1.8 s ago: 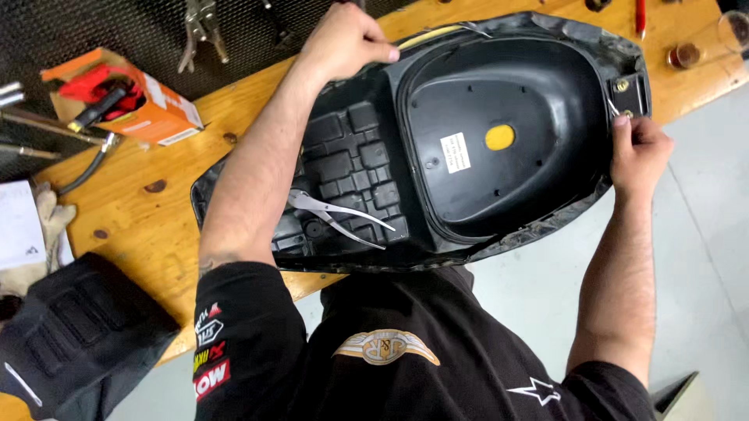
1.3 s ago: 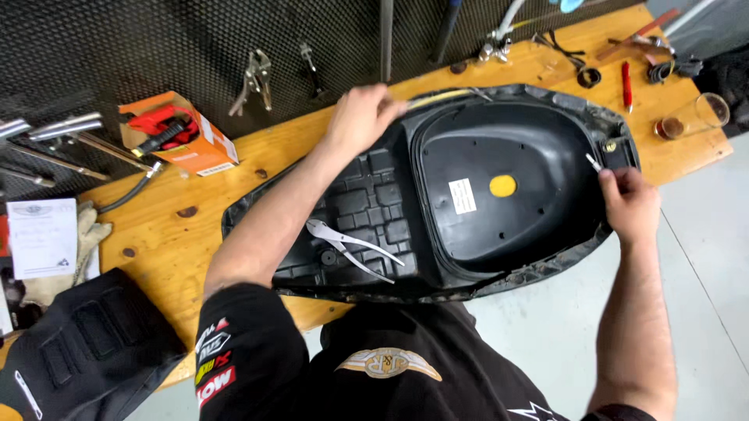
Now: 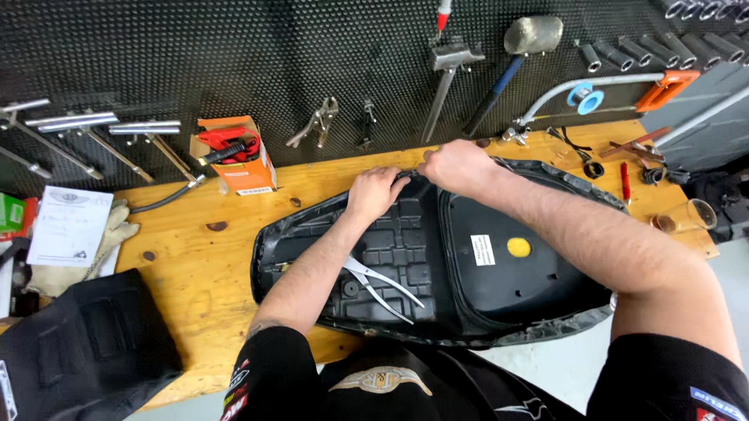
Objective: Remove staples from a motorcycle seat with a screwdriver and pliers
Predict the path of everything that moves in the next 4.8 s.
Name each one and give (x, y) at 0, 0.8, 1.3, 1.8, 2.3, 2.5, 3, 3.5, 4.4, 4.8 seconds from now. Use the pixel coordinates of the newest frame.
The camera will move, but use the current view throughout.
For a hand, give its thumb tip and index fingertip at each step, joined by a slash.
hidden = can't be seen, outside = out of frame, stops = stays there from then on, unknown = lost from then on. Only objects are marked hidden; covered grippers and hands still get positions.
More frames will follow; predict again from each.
small screwdriver with red cap: hidden (410, 167) (415, 164) (419, 142) (422, 121) (429, 119) (416, 173) (434, 159) (432, 171) (411, 173)
left hand: (406, 181)/(399, 173) (403, 182)/(410, 171) (405, 182)/(413, 171) (403, 183)/(406, 178) (408, 179)/(397, 177) (408, 179)/(396, 177) (412, 182)/(402, 173) (414, 182)/(417, 173) (394, 188)/(383, 168) (383, 183)/(376, 182)
right hand: (428, 171)/(434, 173) (410, 167)/(416, 149) (415, 169)/(426, 162) (407, 165)/(416, 168) (404, 155)/(412, 161) (409, 152)/(421, 161) (406, 161)/(427, 160) (435, 166)/(441, 159) (436, 176)/(438, 169) (415, 176)/(422, 173)

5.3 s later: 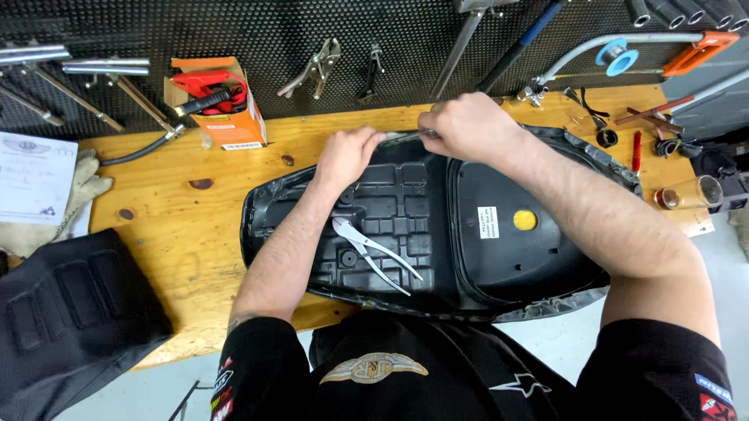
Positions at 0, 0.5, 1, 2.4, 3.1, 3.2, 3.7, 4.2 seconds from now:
black motorcycle seat: (449, 222) (454, 223) (456, 227) (458, 225) (465, 224) (466, 224) (466, 225) (458, 223)
small screwdriver with red cap: (424, 132) (416, 161) (384, 173) (354, 151) (352, 152) (352, 153) (353, 153) (327, 173)
left hand: (384, 138)/(377, 142) (343, 153)/(336, 151) (326, 157)/(329, 153) (312, 177)/(310, 175) (318, 170)/(316, 171) (314, 169)/(311, 169) (319, 203)/(317, 189) (289, 184)/(281, 174)
right hand: (427, 135)/(434, 131) (420, 167)/(422, 160) (387, 182)/(389, 172) (347, 153)/(348, 147) (347, 153)/(350, 149) (347, 153)/(350, 149) (348, 156)/(350, 149) (332, 179)/(332, 172)

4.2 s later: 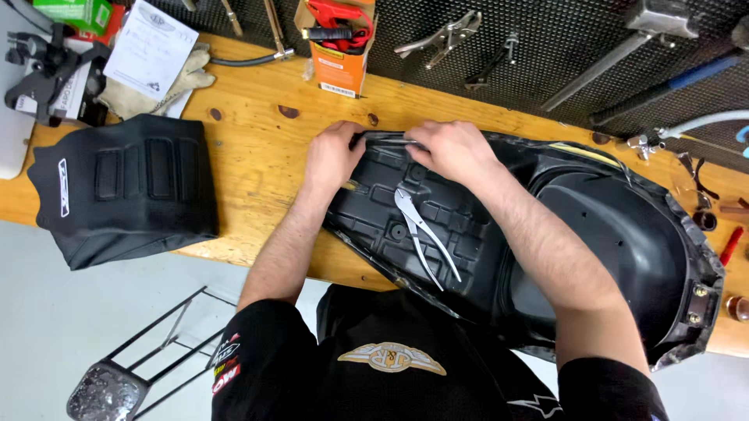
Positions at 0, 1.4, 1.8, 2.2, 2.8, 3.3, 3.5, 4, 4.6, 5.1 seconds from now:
black motorcycle seat: (515, 240) (508, 235) (513, 245) (524, 242) (509, 235) (498, 238) (502, 238) (497, 231) stops
small screwdriver with red cap: (408, 141) (387, 163) (390, 168) (377, 178) (355, 179) (309, 142) (297, 162) (315, 143) stops
left hand: (364, 140)/(361, 128) (335, 144)/(329, 133) (332, 154)/(328, 140) (338, 162)/(335, 150) (347, 183)/(353, 182) (305, 149)/(310, 142) (297, 169)/(299, 162) (292, 136)/(296, 137) (306, 137)/(287, 136) (301, 134)/(292, 137)
right hand: (411, 149)/(414, 143) (384, 167)/(383, 156) (392, 179)/(391, 163) (379, 186)/(377, 171) (355, 194)/(363, 185) (364, 161)/(383, 122) (375, 159)/(384, 136) (378, 142)/(384, 132) stops

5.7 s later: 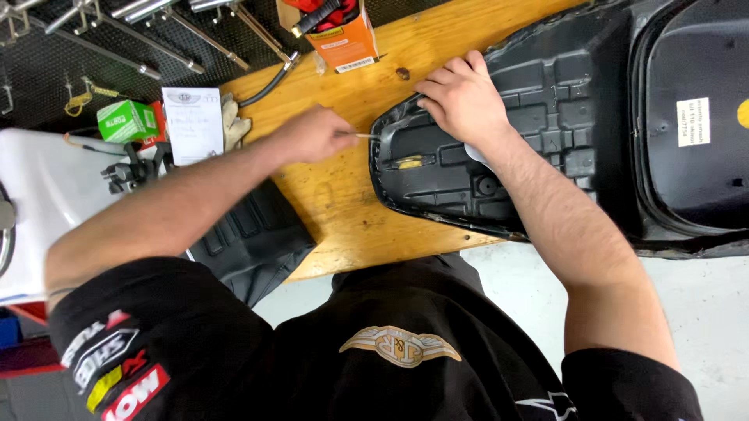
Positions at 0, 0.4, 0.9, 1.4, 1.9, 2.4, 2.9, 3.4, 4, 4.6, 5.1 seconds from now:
small screwdriver with red cap: (356, 136) (363, 137) (359, 138) (355, 140) (352, 141) (362, 147) (365, 141) (355, 136) (351, 146) (349, 156) (362, 156)
left hand: (356, 145)/(353, 149) (357, 148)/(341, 152) (352, 158)/(343, 165) (343, 152)/(340, 168) (355, 146)/(347, 161) (356, 157)/(345, 163) (346, 163)/(341, 173) (353, 140)/(336, 148) (352, 156)/(353, 144) (351, 166)/(352, 151) (357, 165)/(335, 176)

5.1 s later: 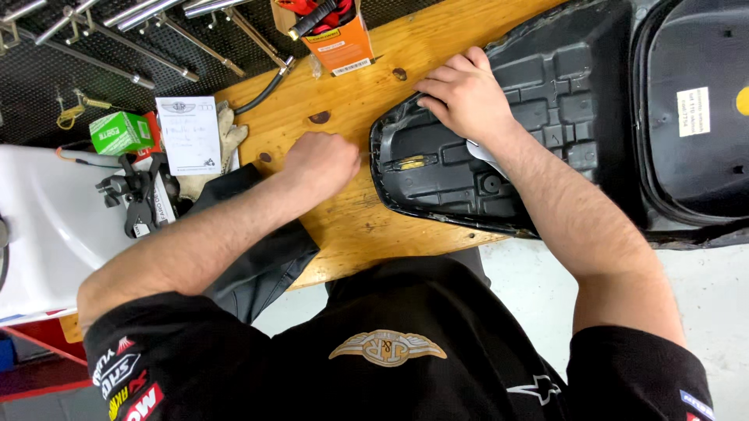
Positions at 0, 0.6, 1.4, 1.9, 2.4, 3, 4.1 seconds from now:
small screwdriver with red cap: (363, 153) (360, 152) (356, 151) (348, 160) (351, 172) (350, 174) hidden
left hand: (359, 163)/(336, 175) (377, 154)/(380, 159) (355, 154)/(336, 171) (353, 164)/(348, 170) (354, 178)/(354, 168) (355, 180)/(353, 166) (357, 178)/(366, 188)

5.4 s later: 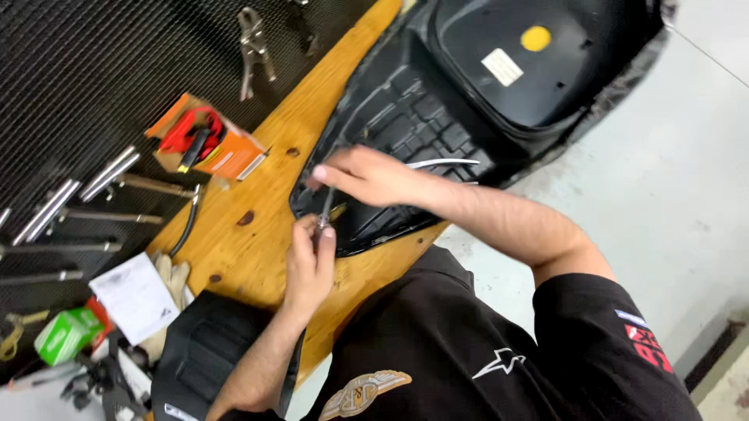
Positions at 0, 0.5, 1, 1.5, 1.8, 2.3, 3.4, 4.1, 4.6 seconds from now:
black motorcycle seat: (468, 99) (468, 99) (468, 99) (468, 99) (468, 99) (468, 99) (452, 112) (448, 110) (446, 112)
small screwdriver with red cap: (324, 216) (397, 215) (396, 185) (393, 183) (391, 183) (382, 194) (369, 214) stops
silver pliers: (431, 167) (431, 167) (431, 167) (431, 167) (431, 167) (431, 167) (398, 179) (360, 182) (357, 191)
left hand: (327, 231)/(319, 220) (375, 249)/(372, 227) (306, 226)/(310, 225) (304, 216)/(300, 218) (306, 211)/(303, 215) (308, 185)/(302, 188) (303, 187)/(302, 176) (300, 184)/(298, 179) (307, 194)/(296, 180)
right hand: (315, 174)/(312, 192) (400, 207)/(394, 203) (402, 196)/(397, 188) (400, 196)/(396, 189) (396, 195)/(396, 187) (386, 210)/(380, 192) (400, 189)/(402, 177) (357, 194)/(360, 189) (345, 205)/(355, 194)

